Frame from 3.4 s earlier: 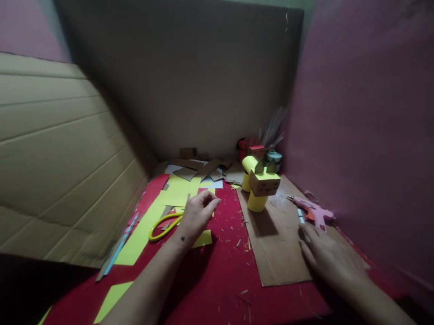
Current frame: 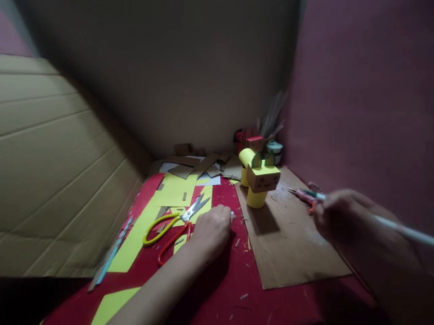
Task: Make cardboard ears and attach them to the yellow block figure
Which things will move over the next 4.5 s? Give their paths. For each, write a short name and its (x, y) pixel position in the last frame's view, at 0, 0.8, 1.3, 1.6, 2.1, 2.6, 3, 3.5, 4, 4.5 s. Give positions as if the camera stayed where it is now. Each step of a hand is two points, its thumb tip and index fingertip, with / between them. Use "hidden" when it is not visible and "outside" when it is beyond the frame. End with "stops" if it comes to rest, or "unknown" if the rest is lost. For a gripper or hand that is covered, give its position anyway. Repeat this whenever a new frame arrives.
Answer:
yellow block figure with cardboard face and ears: (259, 180) (262, 177) (260, 173) (234, 164) (210, 171) (226, 180) stops
white marker with green tip: (376, 219) (295, 189) (307, 187) (343, 181) (281, 240) (276, 245) (269, 246) (263, 238) (270, 242) (272, 239)
small white marker cap: (233, 216) hidden hidden (217, 217) (217, 217) hidden hidden hidden hidden hidden
left hand: (239, 217)/(235, 218) (269, 190)/(269, 184) (264, 199)/(264, 177) (244, 189)/(242, 171) (223, 198)/(223, 184) (240, 219)/(236, 191) (239, 219)/(236, 193) (241, 216)/(237, 193) stops
right hand: (339, 198)/(337, 216) (279, 189)/(276, 178) (286, 184)/(285, 169) (310, 171)/(309, 162) (260, 239)/(251, 215) (262, 241)/(248, 226) (255, 242)/(245, 225) (252, 239)/(247, 221) (255, 245)/(249, 224) (256, 242)/(249, 223)

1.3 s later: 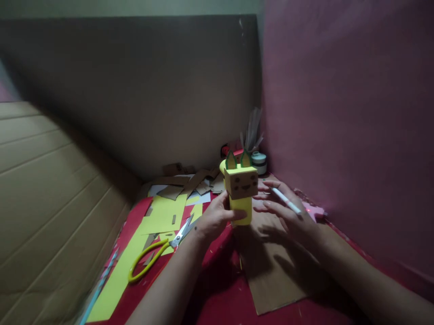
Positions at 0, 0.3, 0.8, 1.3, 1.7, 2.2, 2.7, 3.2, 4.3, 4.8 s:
yellow block figure with cardboard face and ears: (240, 190) (212, 186) (189, 196) (206, 203) (206, 201) (206, 201) (204, 203) (204, 202) (217, 206) (217, 206)
white marker with green tip: (284, 199) (306, 194) (253, 264) (252, 269) (249, 269) (243, 261) (248, 265) (248, 262) (276, 252) (278, 253)
left hand: (247, 216)/(246, 193) (224, 210)/(223, 190) (204, 222)/(206, 205) (223, 242)/(219, 212) (222, 242)/(219, 214) (223, 239)/(221, 213) (222, 242)/(221, 213) (223, 239)/(221, 212) (240, 241)/(231, 216) (241, 242)/(231, 216)
right hand: (265, 198)/(264, 183) (279, 187)/(277, 178) (235, 265)/(224, 241) (241, 265)/(222, 252) (238, 266)/(222, 251) (236, 262)/(225, 246) (237, 269)/(225, 250) (237, 266)/(223, 249) (244, 238)/(242, 229) (244, 237)/(240, 231)

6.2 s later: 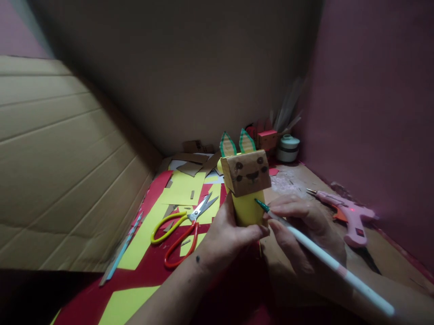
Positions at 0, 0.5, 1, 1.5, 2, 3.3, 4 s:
white marker with green tip: (323, 255) (318, 254) (316, 255) (313, 255) (316, 259) (334, 267) (341, 269)
left hand: (274, 228)/(258, 198) (276, 231)/(259, 196) (270, 237)/(257, 193) stops
right hand: (274, 224)/(274, 215) (272, 224)/(272, 214) (269, 226)/(269, 216) (269, 227)/(265, 221) (271, 232)/(264, 227) (276, 238)/(273, 237) (281, 236)/(276, 237)

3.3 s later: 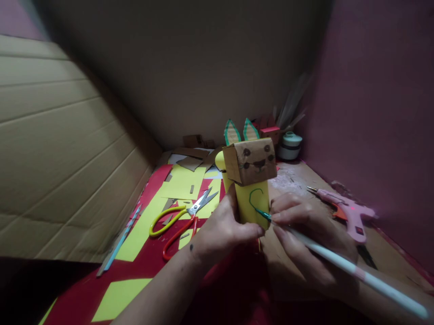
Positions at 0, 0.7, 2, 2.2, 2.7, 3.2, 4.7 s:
white marker with green tip: (339, 262) (347, 263) (340, 235) (339, 235) (338, 236) (336, 238) (340, 235)
left hand: (274, 232)/(261, 190) (274, 231)/(260, 188) (272, 227)/(268, 198) stops
right hand: (279, 232)/(277, 230) (284, 230)/(280, 230) (286, 211)/(285, 203) (286, 211)/(286, 203) (284, 212)/(283, 203) (283, 212)/(283, 203) (288, 204)/(289, 199)

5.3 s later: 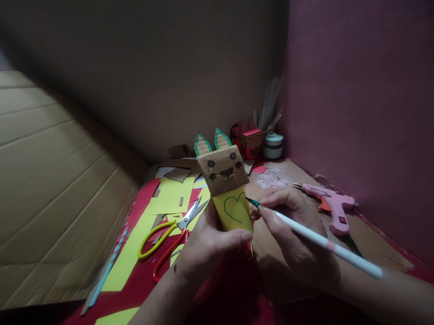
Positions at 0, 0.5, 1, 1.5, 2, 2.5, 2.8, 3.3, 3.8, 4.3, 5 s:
white marker with green tip: (313, 237) (316, 240) (318, 244) (322, 249) (322, 253) (320, 258) (323, 261) (318, 264) (327, 256) (321, 251) (320, 258)
right hand: (264, 211)/(264, 209) (266, 215)/(264, 215) (267, 219)/(267, 219) (267, 223)/(265, 224) (265, 227)/(266, 229) (264, 233)/(264, 233) (263, 235)/(265, 236) (261, 236)/(260, 235) (267, 230)/(270, 232) (266, 225)/(267, 227) (262, 234)/(264, 232)

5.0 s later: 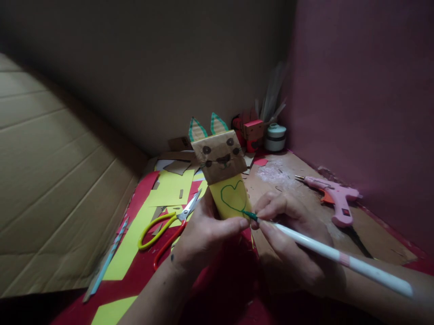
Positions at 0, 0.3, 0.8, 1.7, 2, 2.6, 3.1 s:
white marker with green tip: (325, 251) (330, 248) (329, 241) (327, 231) stops
left hand: (253, 220)/(245, 195) (254, 221)/(245, 196) (250, 221)/(244, 190) (247, 229)/(250, 207) (251, 232)/(251, 203) (251, 232)/(251, 205) (251, 233)/(250, 208)
right hand: (263, 225)/(265, 223) (266, 224)/(268, 224) (268, 215)/(269, 219) (270, 206)/(269, 207) stops

